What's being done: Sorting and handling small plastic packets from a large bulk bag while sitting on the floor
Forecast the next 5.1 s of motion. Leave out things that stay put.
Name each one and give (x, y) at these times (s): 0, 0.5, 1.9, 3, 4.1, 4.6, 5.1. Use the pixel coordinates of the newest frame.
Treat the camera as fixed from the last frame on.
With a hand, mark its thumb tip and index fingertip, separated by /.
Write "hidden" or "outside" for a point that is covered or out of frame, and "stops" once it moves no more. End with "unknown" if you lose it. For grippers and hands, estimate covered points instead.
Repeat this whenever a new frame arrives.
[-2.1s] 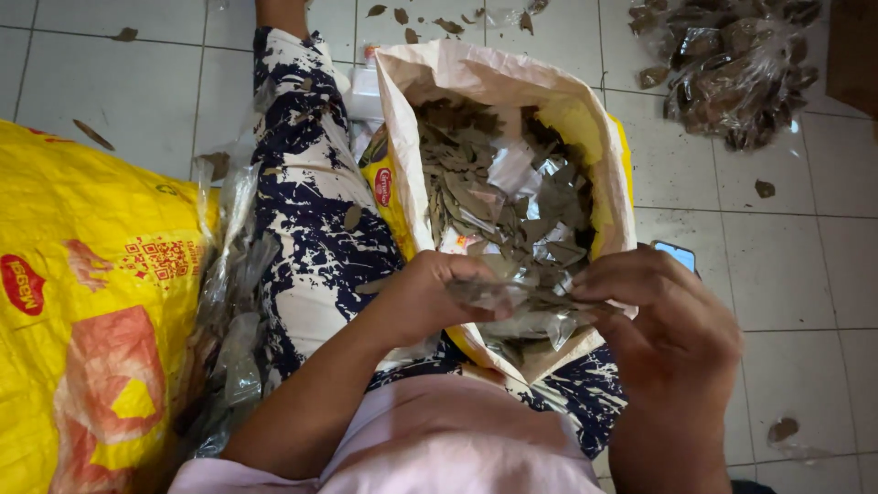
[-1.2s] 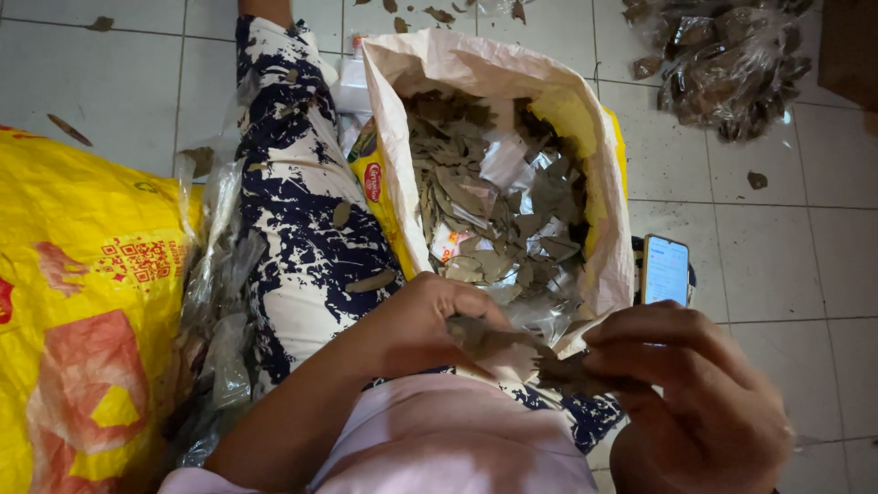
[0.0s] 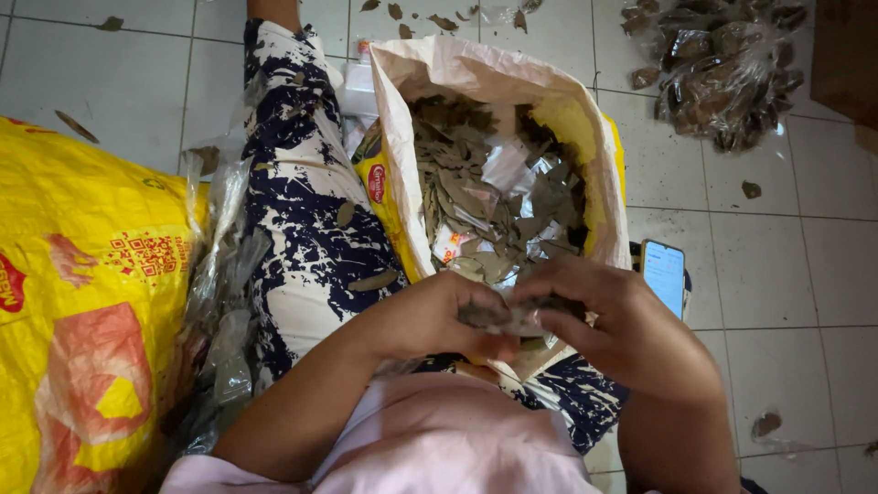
clear plastic sleeve packet with bay leaves: (513, 316) (513, 268) (523, 283) (516, 269) (499, 257) (503, 280) (487, 341)
left hand: (508, 357)/(514, 330) (512, 286)/(508, 277) (491, 314)/(503, 300) (516, 280)/(514, 264) (493, 258)/(496, 257) (510, 313)/(508, 308) (503, 381)/(531, 291)
right hand: (533, 317)/(520, 292) (513, 273)/(510, 250) (575, 304)/(585, 246) (508, 282)/(516, 259) (520, 279)/(524, 267) (504, 297)/(513, 283) (481, 353)/(495, 340)

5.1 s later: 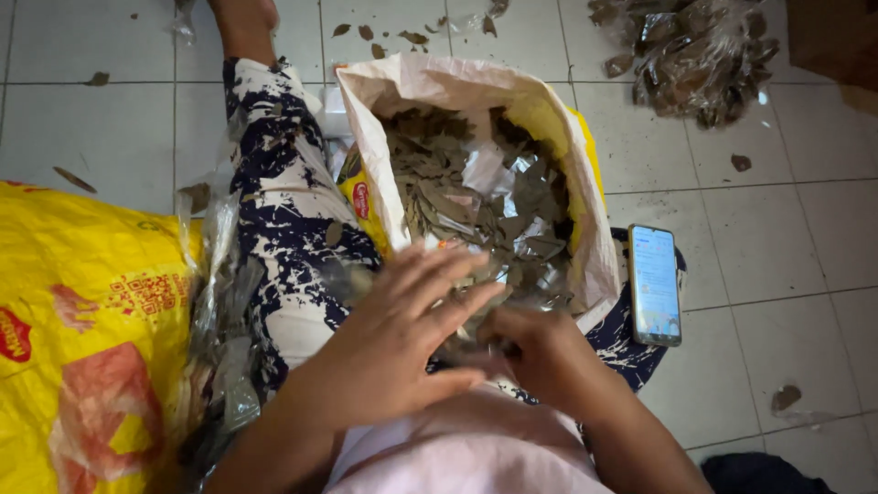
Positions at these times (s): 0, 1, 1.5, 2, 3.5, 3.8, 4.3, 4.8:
clear plastic sleeve packet with bay leaves: (473, 343) (445, 275) (440, 263) (427, 256) (469, 315) (479, 316) (474, 319) (463, 279)
small bunch of dried bay leaves: hidden (519, 242) (482, 262) (471, 299) hidden hidden hidden hidden
left hand: (488, 380)/(505, 290) (477, 292)/(478, 292) (486, 270)/(481, 289) (471, 279)/(462, 253) (488, 326)/(494, 313) (480, 327)/(484, 314) (484, 335)/(486, 330) (477, 294)/(481, 277)
right hand: (469, 355)/(481, 341) (507, 243)/(513, 234) (482, 294)/(491, 272) (482, 319)/(483, 303) (475, 316)/(480, 299) (497, 322)/(466, 282) (474, 314)/(484, 304) (533, 270)/(538, 245)

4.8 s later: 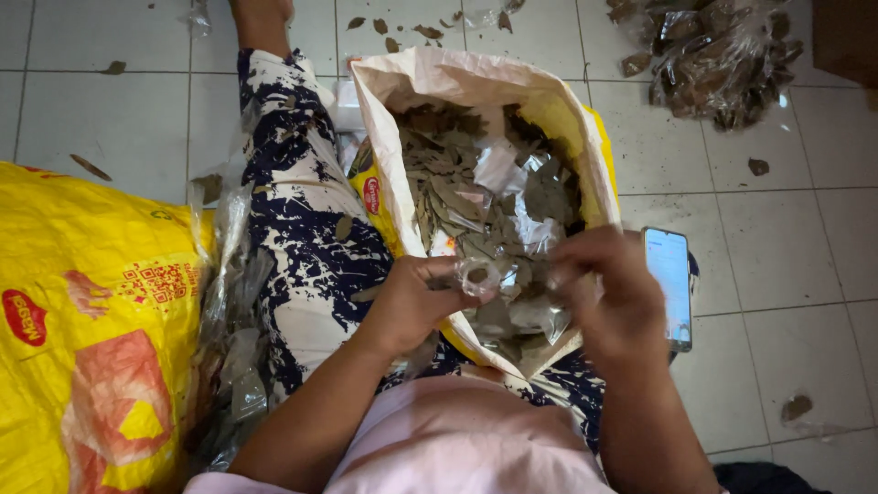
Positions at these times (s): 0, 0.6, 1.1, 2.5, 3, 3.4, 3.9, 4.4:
clear plastic sleeve packet with bay leaves: (476, 277) (470, 265) (482, 305) (491, 309) (507, 327) (503, 318) stops
left hand: (490, 292)/(494, 275) (500, 289)/(494, 269) (486, 319)/(483, 316) (481, 326)/(480, 329) (488, 324)/(483, 331) (486, 318)/(482, 324) (483, 333)/(493, 287) (471, 342)/(478, 337)
right hand: (549, 270)/(555, 245) (519, 282)/(522, 268) (511, 312)/(507, 300) (499, 318)/(495, 307) (710, 347)/(691, 309) (661, 301)/(678, 270) (521, 346)/(517, 327) (549, 349)/(558, 323)

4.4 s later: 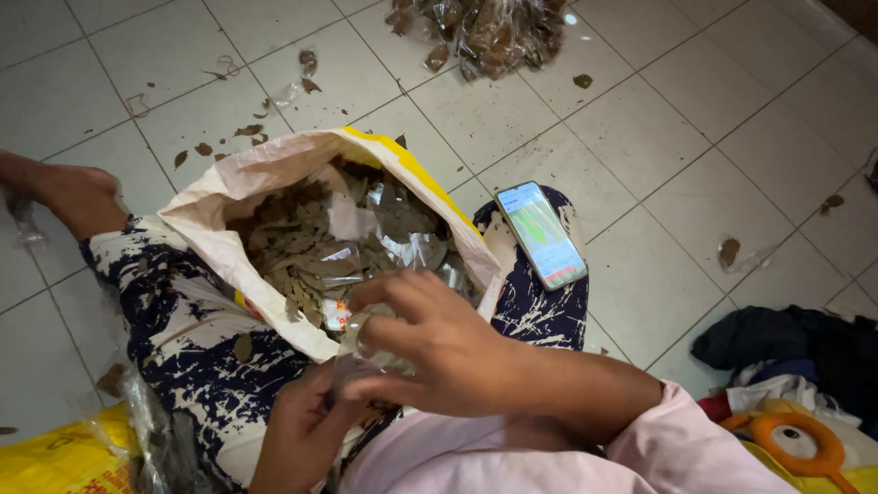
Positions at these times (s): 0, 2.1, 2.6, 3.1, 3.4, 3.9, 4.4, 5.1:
clear plastic sleeve packet with bay leaves: (359, 357) (291, 371) (318, 376) (334, 335) (346, 354) (348, 352) (300, 369) (345, 333)
right hand: (356, 382)/(373, 349) (308, 384)/(289, 343) (323, 390)/(307, 356) (357, 331)/(346, 292) (348, 362)/(342, 342) (354, 357)/(344, 336) (333, 363)/(327, 360) (346, 384)/(323, 373)

